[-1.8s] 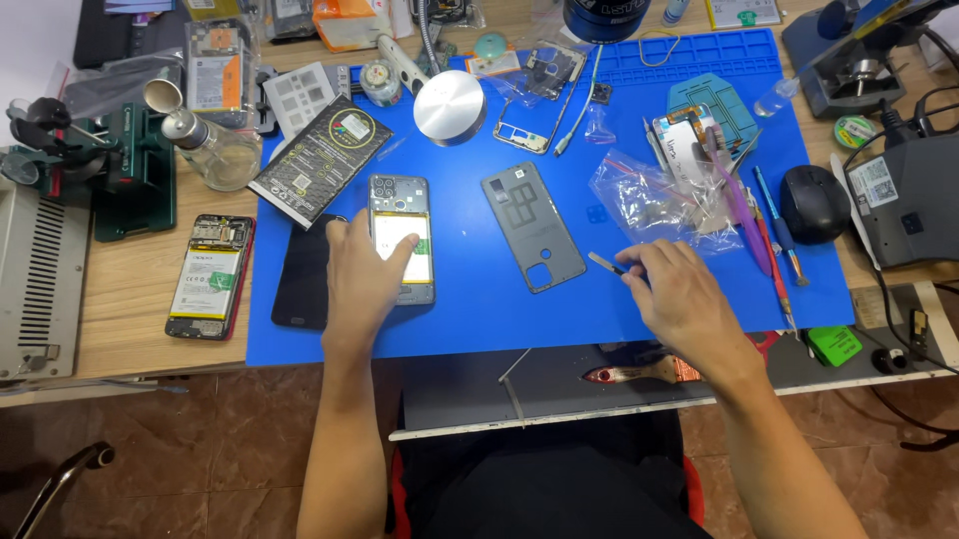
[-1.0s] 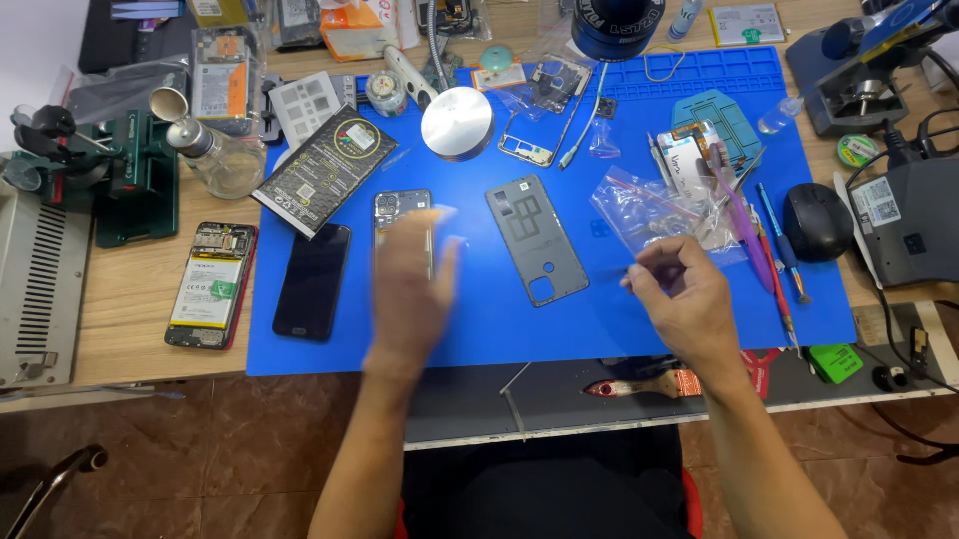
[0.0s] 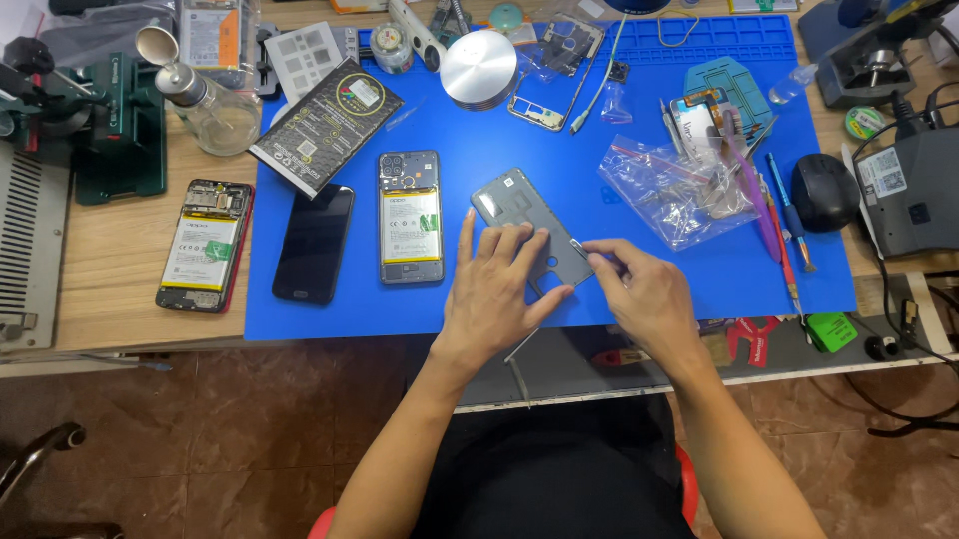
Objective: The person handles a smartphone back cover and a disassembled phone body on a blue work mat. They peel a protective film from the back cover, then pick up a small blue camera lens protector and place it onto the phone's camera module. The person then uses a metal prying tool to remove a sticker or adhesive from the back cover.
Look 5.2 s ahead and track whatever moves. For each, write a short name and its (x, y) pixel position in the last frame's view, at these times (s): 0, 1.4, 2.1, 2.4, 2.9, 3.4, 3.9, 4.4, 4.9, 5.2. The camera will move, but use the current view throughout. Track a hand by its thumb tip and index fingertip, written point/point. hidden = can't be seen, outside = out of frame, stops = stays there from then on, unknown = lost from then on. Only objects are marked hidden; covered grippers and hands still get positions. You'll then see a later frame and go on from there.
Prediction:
thin metal prying tool: (586, 252) (583, 238) (564, 215) (559, 210) (559, 210) (554, 201) (547, 194) (545, 197) (545, 189) (538, 185)
right hand: (590, 261)/(585, 253) (581, 245)/(582, 243) (561, 221)/(566, 220) (558, 217)/(564, 216) (557, 217)/(564, 216) (553, 205)/(559, 205) (546, 200)/(551, 198) (546, 200)/(552, 199) (542, 196)/(547, 192) (540, 190)/(545, 188)

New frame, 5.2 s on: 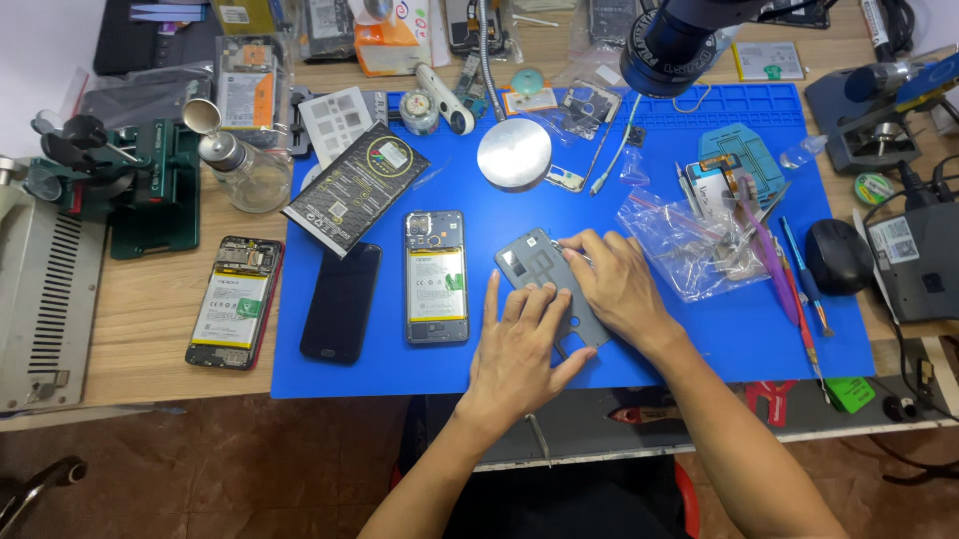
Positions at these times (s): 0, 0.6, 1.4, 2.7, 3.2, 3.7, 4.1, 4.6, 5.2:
thin metal prying tool: (560, 246) (562, 245) (570, 236) (589, 287) (582, 277) (573, 264) (566, 254) (567, 252) (557, 243)
right hand: (563, 252)/(567, 248) (563, 251)/(564, 247) (572, 221)/(586, 202) (603, 305)/(587, 285) (597, 296)/(581, 277) (585, 280)/(570, 263) (581, 271)/(564, 255) (576, 267)/(560, 252) (571, 257)/(555, 244)

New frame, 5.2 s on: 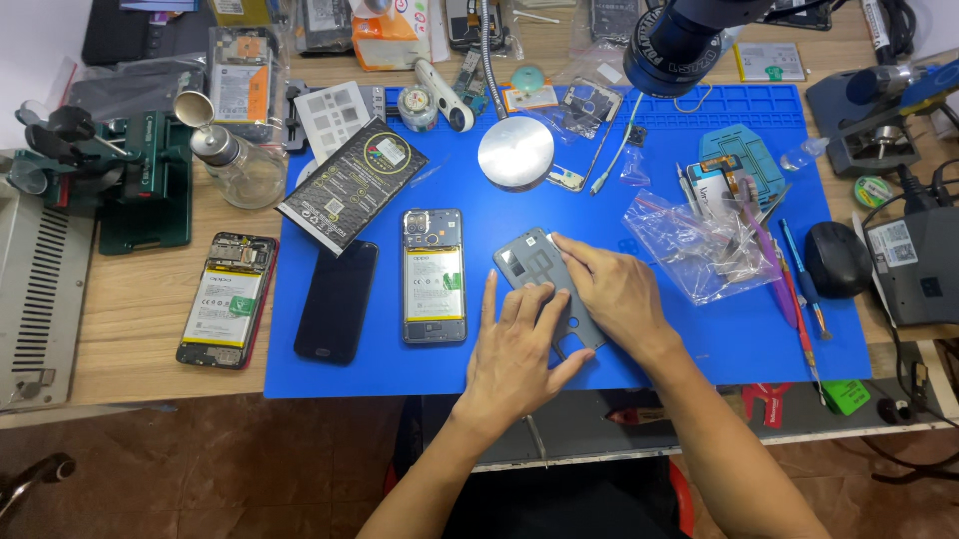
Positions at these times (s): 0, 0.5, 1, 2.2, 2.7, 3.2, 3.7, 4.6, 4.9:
thin metal prying tool: (556, 243) (543, 228) (540, 231) (529, 232) (548, 233) (549, 249) (547, 245) (542, 231) (542, 230)
right hand: (570, 257)/(554, 243) (553, 228)/(542, 222) (549, 228)/(542, 229) (534, 231)/(530, 232) (555, 233)/(549, 234) (551, 257)/(548, 252) (547, 253)/(549, 251) (546, 238)/(547, 233) (543, 235)/(545, 233)

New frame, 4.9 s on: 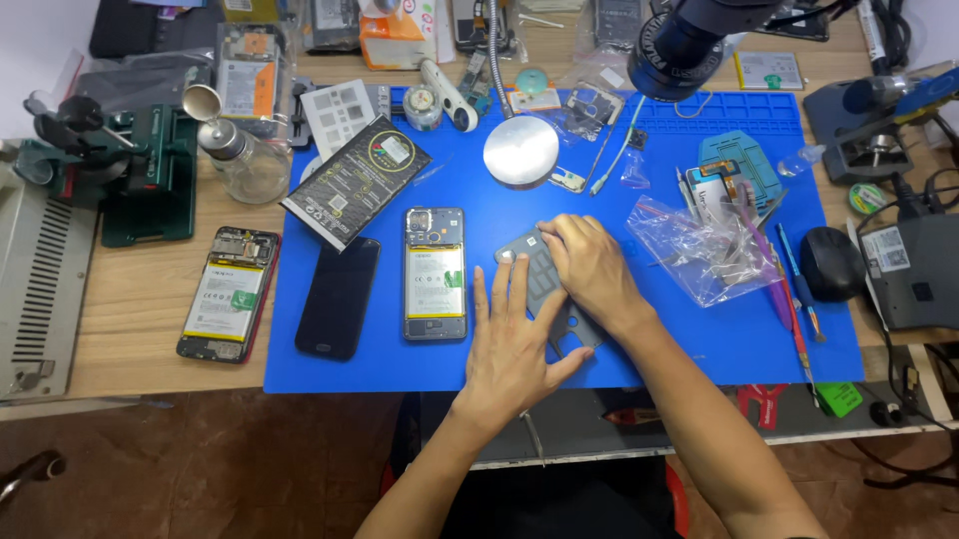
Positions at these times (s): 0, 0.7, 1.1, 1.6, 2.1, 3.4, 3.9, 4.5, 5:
thin metal prying tool: (542, 231) (614, 333) (591, 298) (566, 265) (577, 254) (587, 256) (583, 272) (579, 293) (575, 320)
left hand: (592, 351)/(562, 289) (595, 353)/(545, 277) (594, 355)/(545, 277) (589, 354)/(545, 277) (591, 353)/(544, 276) (550, 277)/(533, 218) stops
right hand: (544, 235)/(545, 234) (608, 336)/(608, 335) (590, 307)/(590, 303) (566, 271)/(568, 269) (572, 262)/(570, 249) (594, 258)/(588, 254) (589, 278)/(583, 268) (586, 297)/(579, 290) (579, 326)/(574, 321)

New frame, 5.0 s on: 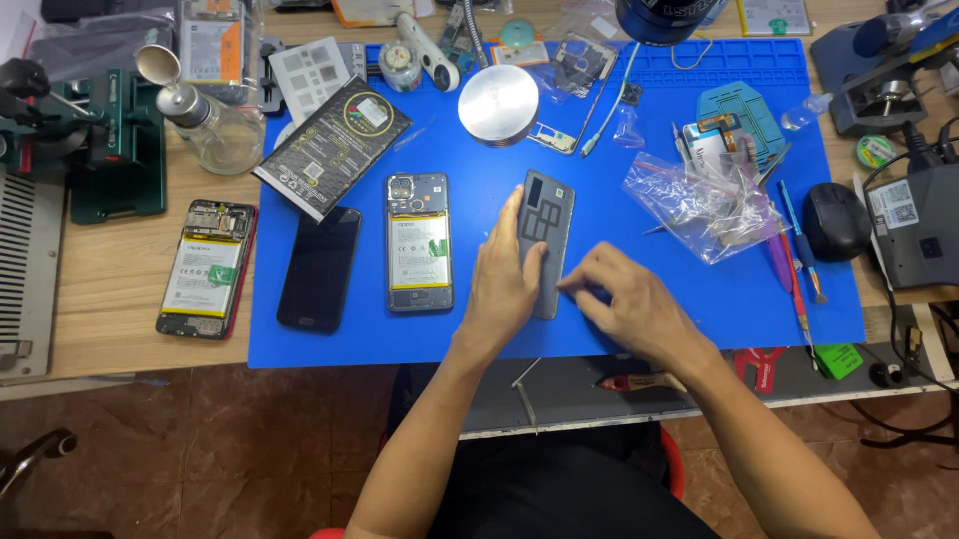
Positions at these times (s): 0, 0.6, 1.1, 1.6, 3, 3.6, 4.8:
grey phone back cover: (541, 243) (540, 243) (540, 244) (534, 241) (501, 248) stops
thin metal prying tool: (566, 287) (568, 287) (567, 298) (568, 296) (577, 271) (579, 278) (568, 264)
left hand: (538, 245)/(517, 182) (539, 247)/(516, 184) (539, 249)/(516, 188) (531, 243)/(498, 187) (559, 299)/(556, 272) stops
right hand: (571, 294)/(566, 289) (575, 293)/(568, 289) (574, 305)/(568, 301) (575, 301)/(570, 301) (583, 276)/(575, 271) (584, 284)/(574, 280) (578, 261)/(574, 263)

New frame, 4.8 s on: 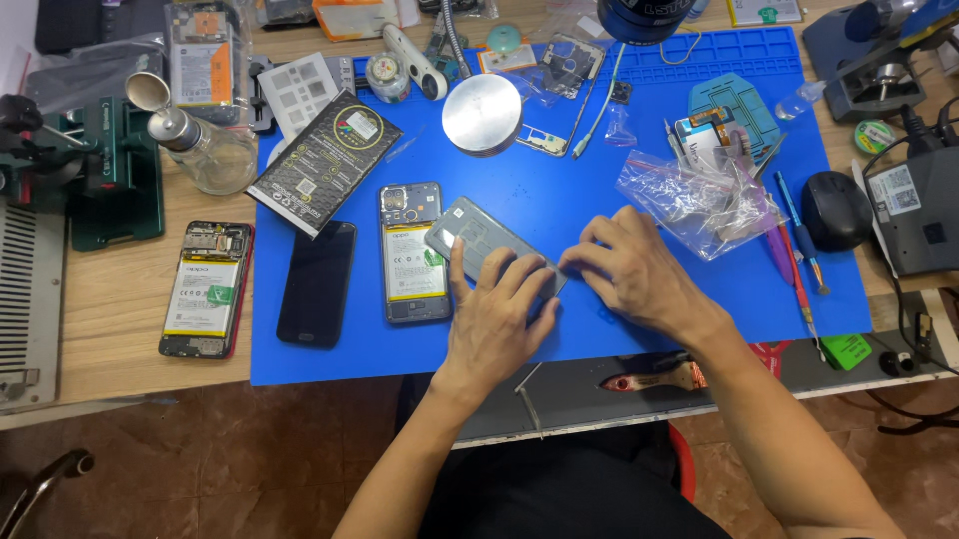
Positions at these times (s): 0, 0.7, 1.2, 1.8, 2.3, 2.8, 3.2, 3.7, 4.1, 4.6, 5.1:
grey phone back cover: (494, 255) (495, 254) (495, 254) (496, 255) (495, 254) (495, 254) (498, 253) (523, 248) stops
thin metal prying tool: (565, 266) (566, 266) (564, 264) (563, 264) (568, 268) (573, 278) (579, 273) (612, 230) (603, 243) (601, 258) (599, 259)
left hand: (554, 300)/(549, 273) (554, 299)/(549, 273) (555, 300)/(550, 273) (555, 299)/(550, 272) (555, 300)/(550, 271) (555, 304)/(548, 270) (546, 318)/(550, 271) (584, 285)/(572, 225) (580, 283)/(559, 214) stops
right hand: (574, 263)/(570, 266) (572, 266)/(575, 266) (568, 263)/(575, 261) (566, 264)/(573, 261) (571, 266)/(576, 265) (582, 281)/(575, 279) (585, 275)/(576, 272) (607, 231)/(607, 224) (604, 246)/(603, 241) (603, 260)/(598, 254) (602, 263)/(597, 257)

